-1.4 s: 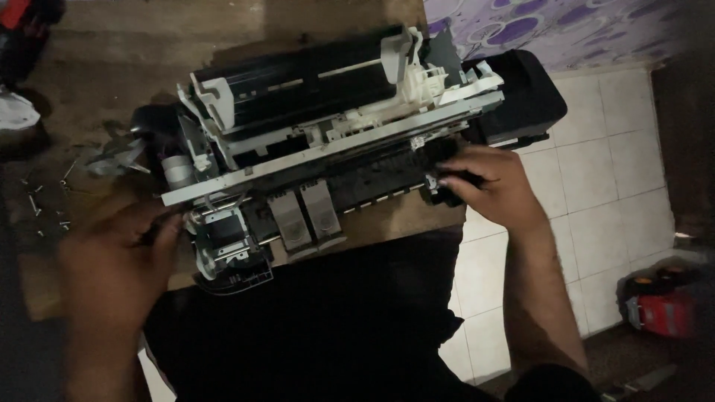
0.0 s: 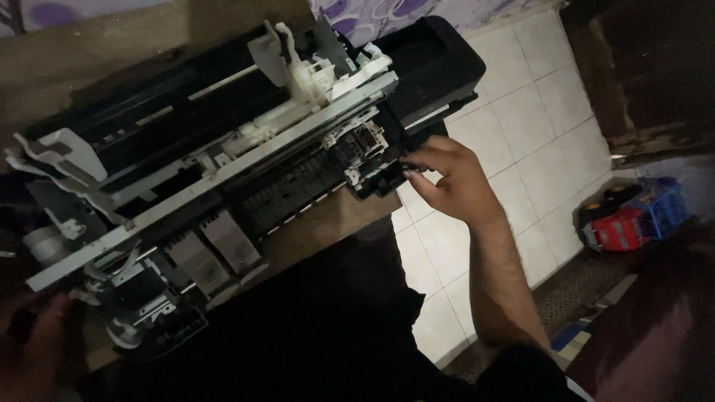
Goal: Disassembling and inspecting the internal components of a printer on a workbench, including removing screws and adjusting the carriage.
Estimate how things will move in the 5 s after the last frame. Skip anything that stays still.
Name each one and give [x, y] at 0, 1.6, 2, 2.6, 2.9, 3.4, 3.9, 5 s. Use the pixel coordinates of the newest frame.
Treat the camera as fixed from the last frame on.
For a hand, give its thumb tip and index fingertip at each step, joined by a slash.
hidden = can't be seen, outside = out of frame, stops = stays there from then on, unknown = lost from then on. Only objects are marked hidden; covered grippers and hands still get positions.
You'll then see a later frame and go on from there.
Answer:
left hand: [63, 294]/[46, 292] [72, 309]/[62, 303] [244, 235]/[235, 202] [368, 112]/[369, 116] [369, 107]/[372, 112] [365, 105]/[373, 120] [370, 102]/[375, 116] [318, 105]/[333, 113]
right hand: [404, 172]/[400, 161] [400, 100]/[399, 105] [405, 97]/[402, 102] [410, 96]/[407, 94] [407, 101]/[411, 96] [404, 97]/[409, 98] [401, 94]/[403, 97] [395, 90]/[397, 95]

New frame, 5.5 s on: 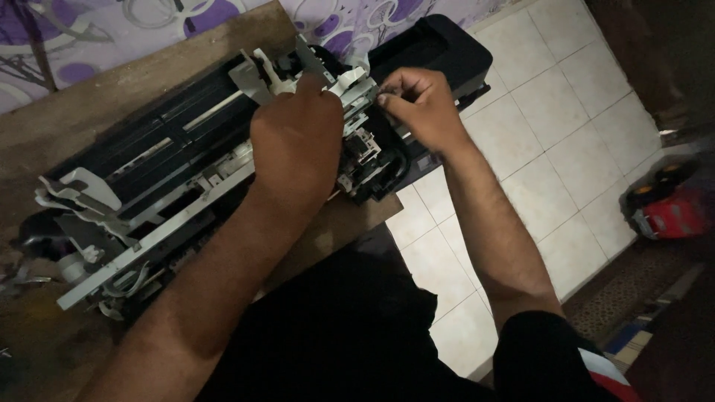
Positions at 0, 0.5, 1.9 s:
left hand: [312, 117]/[324, 130] [313, 120]/[323, 131] outside
right hand: [378, 94]/[379, 97] [378, 97]/[379, 97] [438, 123]/[429, 104]

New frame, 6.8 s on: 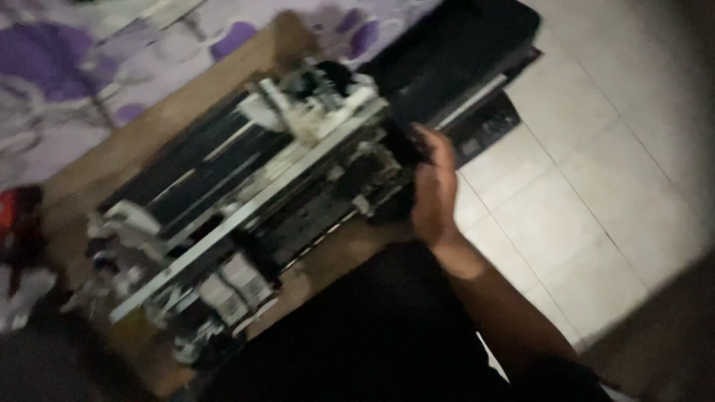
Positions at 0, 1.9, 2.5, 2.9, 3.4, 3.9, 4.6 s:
black and red multi-bit screwdriver: hidden [295, 360] [483, 213] [457, 201] [422, 201] [354, 290] [310, 344]
right hand: [428, 165]/[418, 126] outside [480, 233]/[474, 179] [461, 194]/[440, 156] [403, 192]/[399, 147] [344, 311]/[336, 220] [316, 368]/[284, 317]

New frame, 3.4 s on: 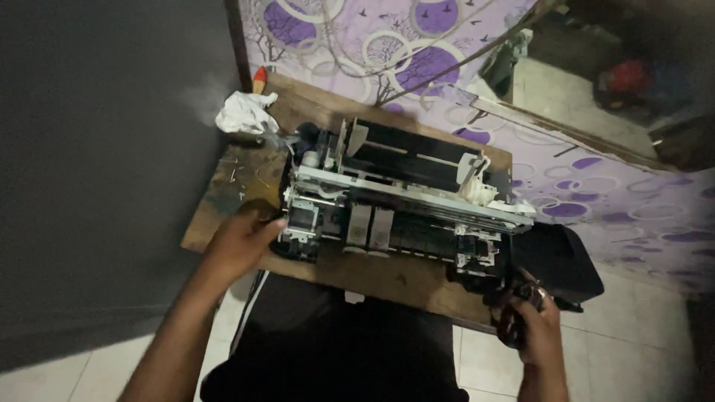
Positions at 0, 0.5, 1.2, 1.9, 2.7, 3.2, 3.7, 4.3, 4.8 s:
black and red multi-bit screwdriver: [517, 313] [481, 322] [397, 334] [381, 320] [383, 319] [384, 317] [406, 317] [483, 310] [524, 314]
small silver screw: hidden hidden [336, 243] [358, 255] [360, 254] [359, 257] [380, 259] [482, 247] [529, 238]
left hand: [279, 221]/[266, 237] [330, 252]/[335, 250] [335, 241]/[333, 228] [356, 250]/[358, 185] [362, 248]/[348, 187] [374, 267]/[362, 199] [400, 272]/[409, 251] [495, 267]/[500, 275] [490, 221]/[510, 200]
right hand: [515, 296]/[526, 270] [456, 330]/[510, 271] [383, 356]/[393, 300] [367, 341]/[372, 281] [369, 340]/[375, 281] [375, 340]/[376, 284] [389, 345]/[397, 293] [461, 338]/[485, 293] [510, 314]/[534, 274]

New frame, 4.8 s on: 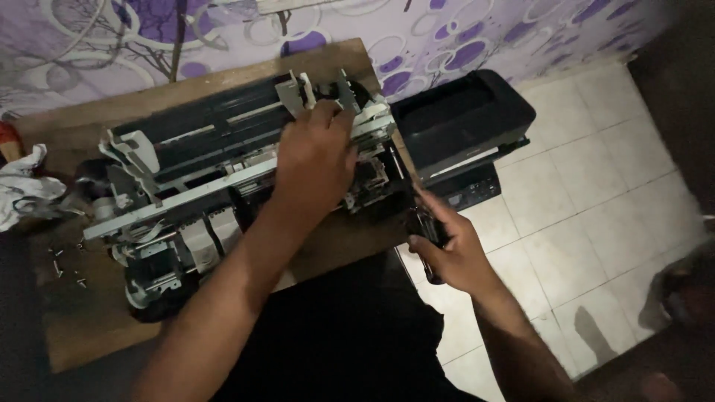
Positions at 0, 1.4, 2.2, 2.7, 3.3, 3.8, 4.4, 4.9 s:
black and red multi-bit screwdriver: [423, 227] [424, 208] [426, 204] [425, 203] [421, 210] [421, 209] [421, 214] [417, 209]
left hand: [348, 147]/[348, 115] [364, 126]/[354, 111] [367, 116]/[358, 116] [369, 115]/[360, 113] [369, 139]/[359, 112] [381, 188]/[377, 184] [403, 159]/[390, 164] [400, 158]/[388, 164]
right hand: [412, 234]/[415, 180] [409, 213]/[405, 164] [409, 208]/[404, 161] [403, 203]/[396, 163] [416, 185]/[409, 162] [414, 182]/[413, 167] [414, 188]/[410, 175] [416, 207]/[418, 194]

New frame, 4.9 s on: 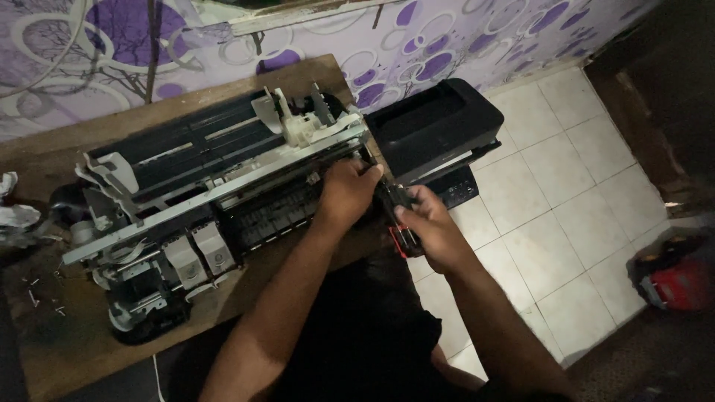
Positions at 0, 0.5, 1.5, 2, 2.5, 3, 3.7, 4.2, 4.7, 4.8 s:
black and red multi-bit screwdriver: [398, 212] [399, 204] [408, 201] stops
left hand: [379, 165]/[368, 171] [386, 157]/[369, 161] [342, 141]/[334, 116] [344, 146]/[333, 121] [349, 147]/[333, 122] stops
right hand: [397, 210]/[398, 197] [392, 220]/[395, 199] [417, 189]/[409, 198] [411, 188]/[398, 197] [408, 192]/[399, 196] [409, 189]/[401, 198] [393, 203]/[405, 195] [403, 193]/[406, 191] [401, 194]/[398, 195] [394, 200]/[401, 190]

